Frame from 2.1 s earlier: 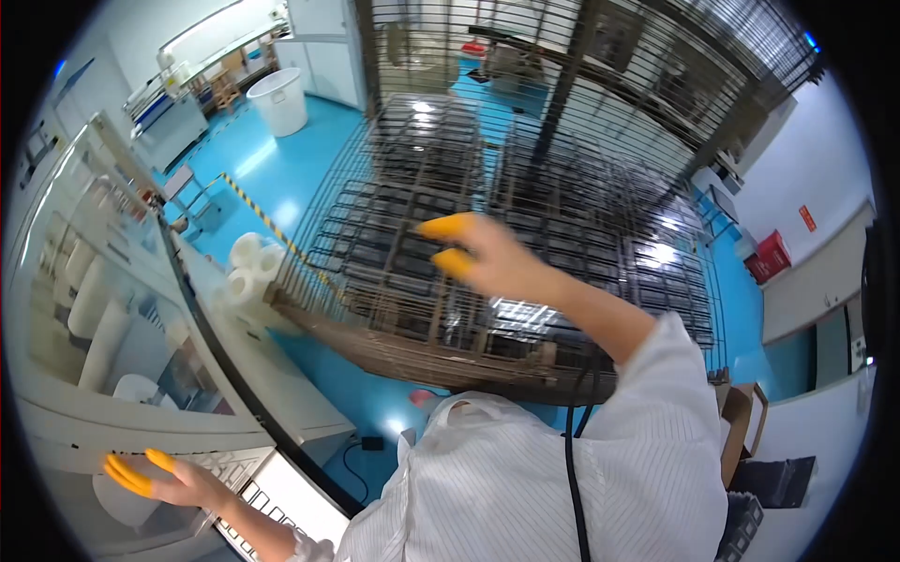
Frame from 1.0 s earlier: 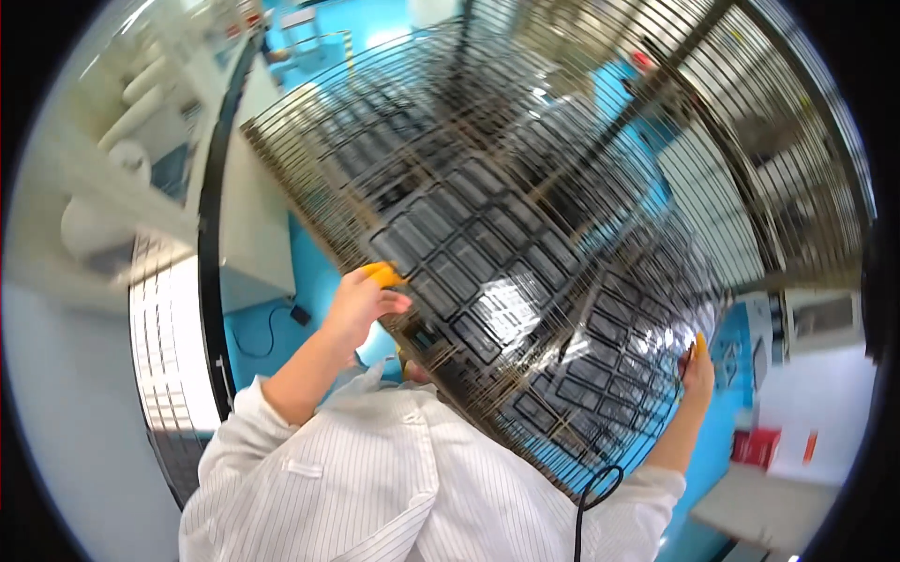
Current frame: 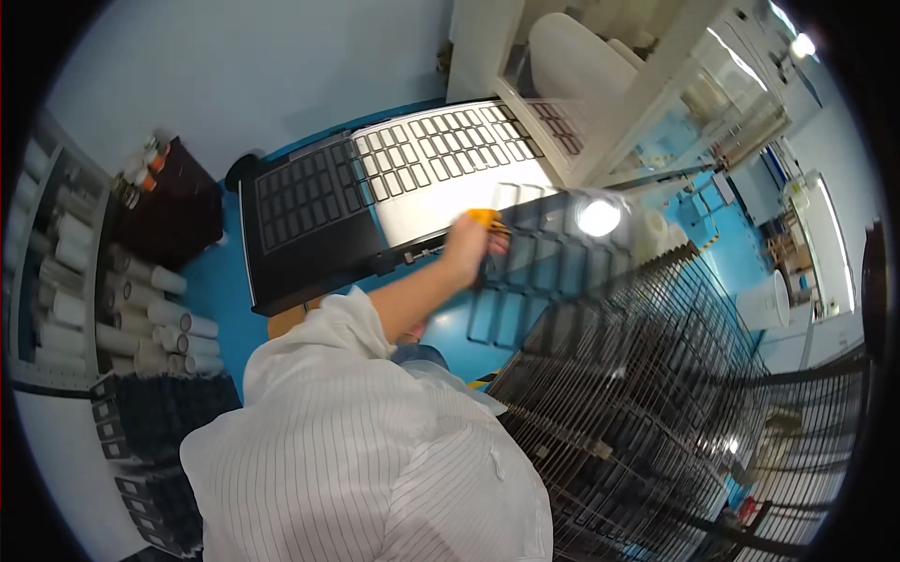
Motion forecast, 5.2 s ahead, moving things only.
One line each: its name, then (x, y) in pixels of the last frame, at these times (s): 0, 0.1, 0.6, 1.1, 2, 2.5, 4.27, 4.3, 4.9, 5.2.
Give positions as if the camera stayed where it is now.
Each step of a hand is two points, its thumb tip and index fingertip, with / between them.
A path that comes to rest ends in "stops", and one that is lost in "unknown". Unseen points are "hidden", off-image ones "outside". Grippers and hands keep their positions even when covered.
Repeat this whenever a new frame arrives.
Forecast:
clear sheet with black printed frames: (551, 270) (491, 224) (301, 187) (294, 189) (291, 186) (289, 191) (230, 242) (233, 243) (210, 230) (213, 228)
clear sheet with black printed frames: (598, 545) (610, 532) (677, 440) (656, 281) (625, 316) (614, 326) (487, 342) (480, 337) (438, 328) (396, 315)
left hand: (489, 213)/(499, 218) (417, 191)/(426, 188) (254, 212)/(258, 210) (260, 228)/(262, 219) (263, 228)/(266, 219) (263, 232)/(266, 223) (209, 254)/(213, 247) (210, 252)/(213, 247) (236, 288)/(217, 261) (245, 277)/(223, 253)
right hand: outside/(669, 556) outside/(681, 552) (721, 547)/(718, 540) (751, 322)/(743, 319) (734, 347)/(727, 339) (726, 368)/(720, 359) (654, 408)/(640, 395) (652, 408)/(635, 393) (613, 400)/(597, 407) (576, 369)/(563, 374)

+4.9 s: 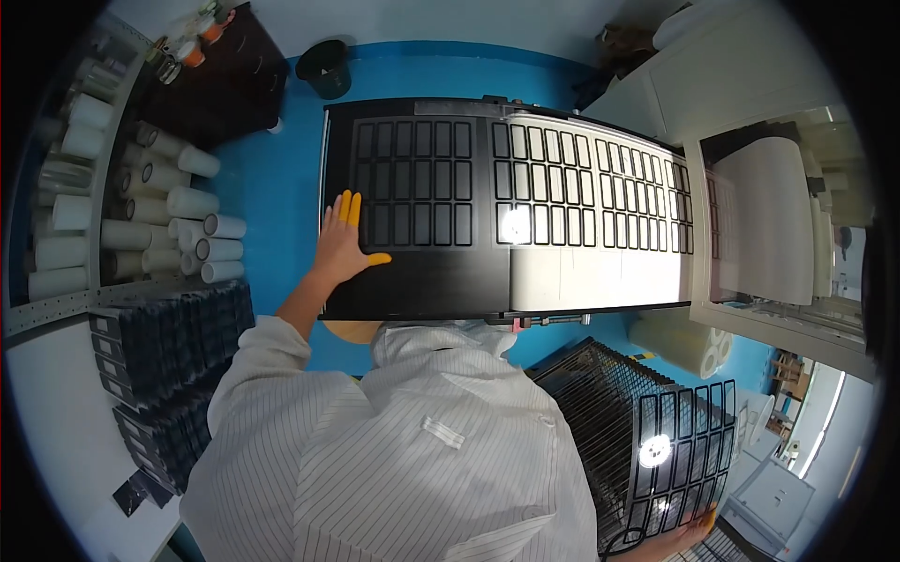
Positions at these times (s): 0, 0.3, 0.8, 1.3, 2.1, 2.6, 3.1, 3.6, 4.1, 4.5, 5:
clear sheet with black printed frames: (413, 183) (424, 182) (435, 180) (441, 181) (454, 184) stops
clear sheet with black printed frames: (682, 458) (682, 452) (671, 455) (647, 461) (605, 417) (578, 368) (384, 185) (376, 186) stops
clear sheet with black printed frames: hidden hidden hidden hidden hidden (672, 419) (656, 396) (642, 377) (615, 347) (589, 350) (563, 361)
left hand: (380, 254)/(355, 200) (403, 245)/(374, 194) (409, 246)/(385, 203) (414, 246)/(388, 206) (391, 230)/(380, 193) (491, 361)/(519, 358) (314, 197)/(332, 194) (323, 197)/(314, 188) (351, 246)/(325, 197) stops
right hand: (715, 511)/(707, 511) (720, 498)/(713, 498) (697, 520)/(693, 511) (688, 530)/(691, 519) (669, 524)/(670, 517) (644, 477)/(650, 463) (643, 467)/(643, 453) (638, 451)/(637, 433) (619, 448)/(617, 430) (595, 461)/(594, 444) (556, 465)/(562, 449)

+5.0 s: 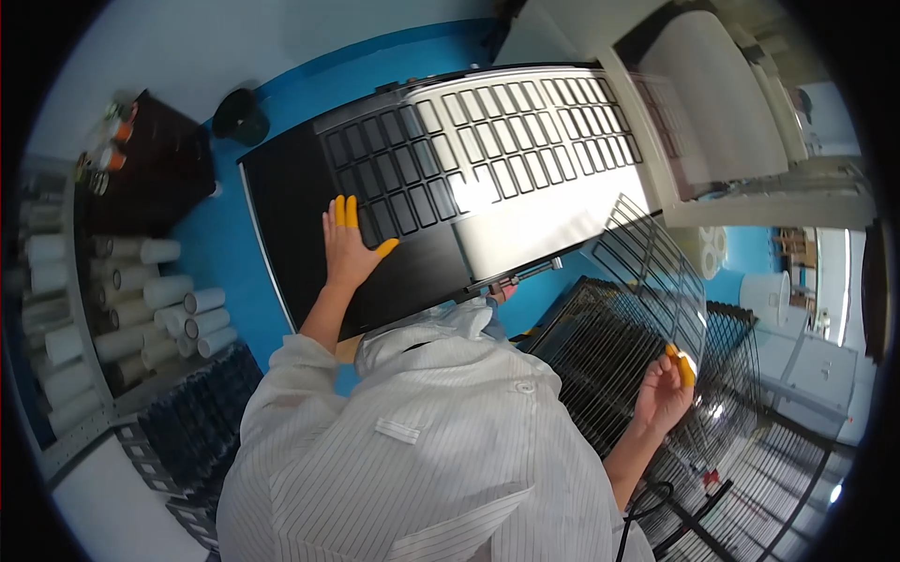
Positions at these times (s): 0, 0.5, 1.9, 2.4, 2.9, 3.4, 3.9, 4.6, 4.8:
clear sheet with black printed frames: (391, 171) (534, 135) stops
clear sheet with black printed frames: (654, 274) (592, 269) (599, 245) (466, 191) (415, 168) (420, 168) (431, 164) (553, 137) (553, 137)
clear sheet with black printed frames: hidden hidden (639, 470) hidden hidden hidden (715, 361) (672, 320) (631, 280)
left hand: (390, 241)/(349, 203) (370, 226)/(350, 200) (535, 289)/(548, 264) (369, 224)/(382, 209) (365, 193)/(347, 183) (410, 242)/(373, 199) (427, 234)/(387, 192) (396, 219)/(377, 185) (530, 258)/(535, 240)
right hand: (686, 366)/(684, 350) (638, 371)/(632, 359) (643, 518)/(635, 528) (678, 524)/(676, 520) (758, 458)/(755, 450) (770, 402)/(771, 398) (758, 405)/(759, 396) (667, 406)/(659, 393) (625, 368)/(616, 363)

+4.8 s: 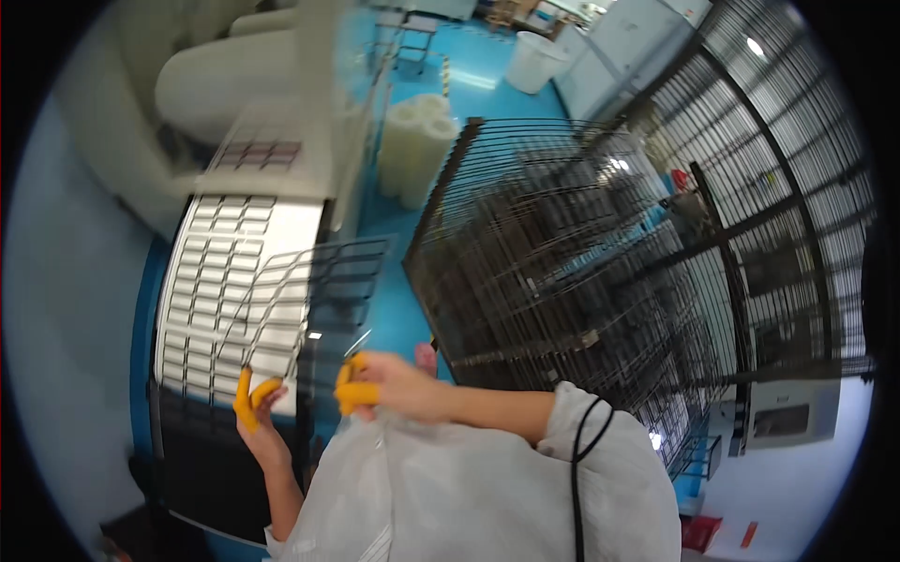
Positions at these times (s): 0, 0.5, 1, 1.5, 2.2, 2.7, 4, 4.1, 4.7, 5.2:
clear sheet with black printed frames: (302, 312) (248, 300) (228, 307) (208, 388) (221, 365) (220, 359) (209, 259) stops
clear sheet with black printed frames: hidden (589, 174) (617, 178) hidden hidden (346, 270) (289, 359) (292, 364) (335, 300) (347, 302)
clear sheet with black printed frames: hidden hidden hidden hidden hidden hidden hidden hidden (653, 330) (606, 305)
left hand: (249, 396)/(250, 372) (243, 368)/(242, 349) (201, 396)/(197, 380) (216, 446)/(207, 430) (217, 422)/(212, 422) (229, 415)/(207, 421) (236, 409)/(237, 382) (243, 413)/(242, 381) (274, 363)/(281, 334) (301, 381)/(298, 343)
right hand: (346, 389)/(346, 388) (582, 174)/(580, 172) (662, 192)/(658, 191) (614, 116)/(602, 117) (654, 152)/(645, 147) (569, 202)/(561, 205) (315, 458)/(309, 441) (314, 466)/(309, 450) (631, 414)/(624, 401) (672, 334)/(666, 344)

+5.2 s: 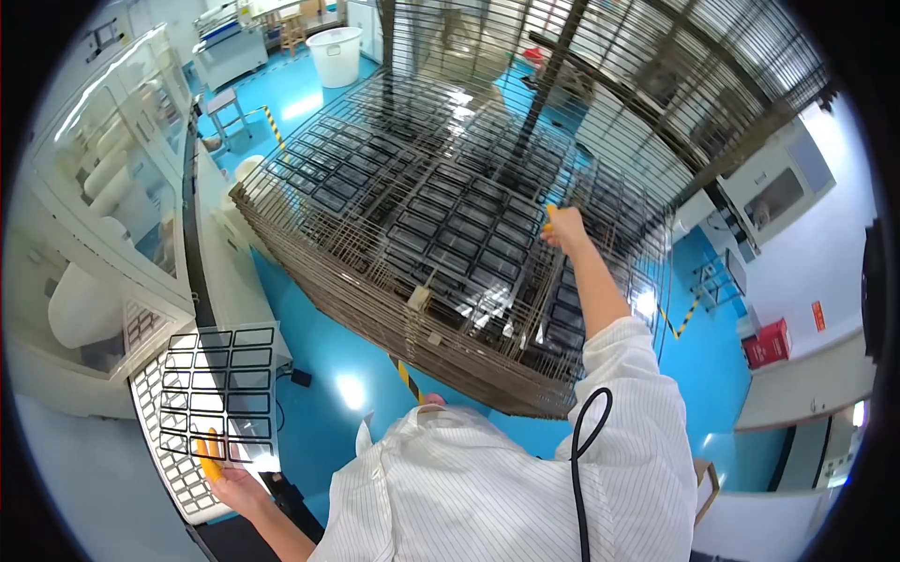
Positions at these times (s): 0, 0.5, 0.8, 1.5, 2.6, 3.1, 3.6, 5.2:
clear sheet with black printed frames: (221, 393) (208, 438) (212, 484) hidden (168, 539) stops
clear sheet with black printed frames: (464, 232) (487, 221) (444, 208) (314, 178) (217, 394) (245, 522) (237, 511) hidden
clear sheet with black printed frames: hidden hidden hidden hidden (141, 420) (164, 410) (160, 409) (238, 382)
left hand: (215, 464)/(202, 440) (212, 500)/(205, 487) (231, 529)/(222, 519) unknown
right hand: (547, 209)/(548, 222) (560, 188)/(556, 181) (565, 129)/(565, 142) (363, 141)/(366, 138) (208, 347)/(203, 345) (219, 320)/(218, 324) (221, 318)/(217, 320) (571, 278)/(576, 273)

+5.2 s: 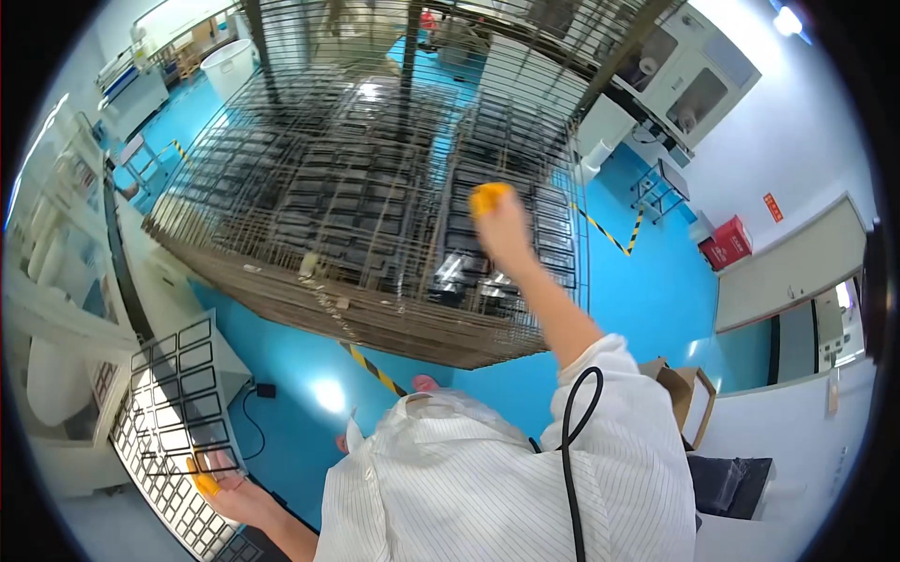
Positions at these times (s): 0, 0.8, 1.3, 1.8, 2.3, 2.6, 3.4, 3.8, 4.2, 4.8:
clear sheet with black printed frames: (180, 396) (197, 411) (171, 454) (211, 521) (206, 520) (197, 521) outside stops
clear sheet with black printed frames: (506, 239) (499, 210) hidden hidden hidden (244, 169) (151, 446) (224, 548) (247, 559) (226, 553)
clear sheet with black printed frames: hidden hidden hidden hidden hidden hidden (105, 347) (136, 367) (135, 353) (137, 374)
left hand: (208, 478)/(193, 460) (219, 475)/(206, 470) (210, 507)/(198, 494) (240, 552)/(235, 549) (241, 540)/(242, 548) (233, 530)/(231, 545) (183, 502)/(172, 492) outside outside (263, 548)/outside
right hand: (476, 204)/(482, 199) (557, 161)/(562, 164) (404, 106)/(413, 110) (342, 84)/(343, 89) (327, 48)/(311, 64) (275, 67)/(268, 77) (137, 336)/(137, 344) (151, 329)/(153, 336) (144, 321)/(146, 330) (146, 336)/(146, 342)

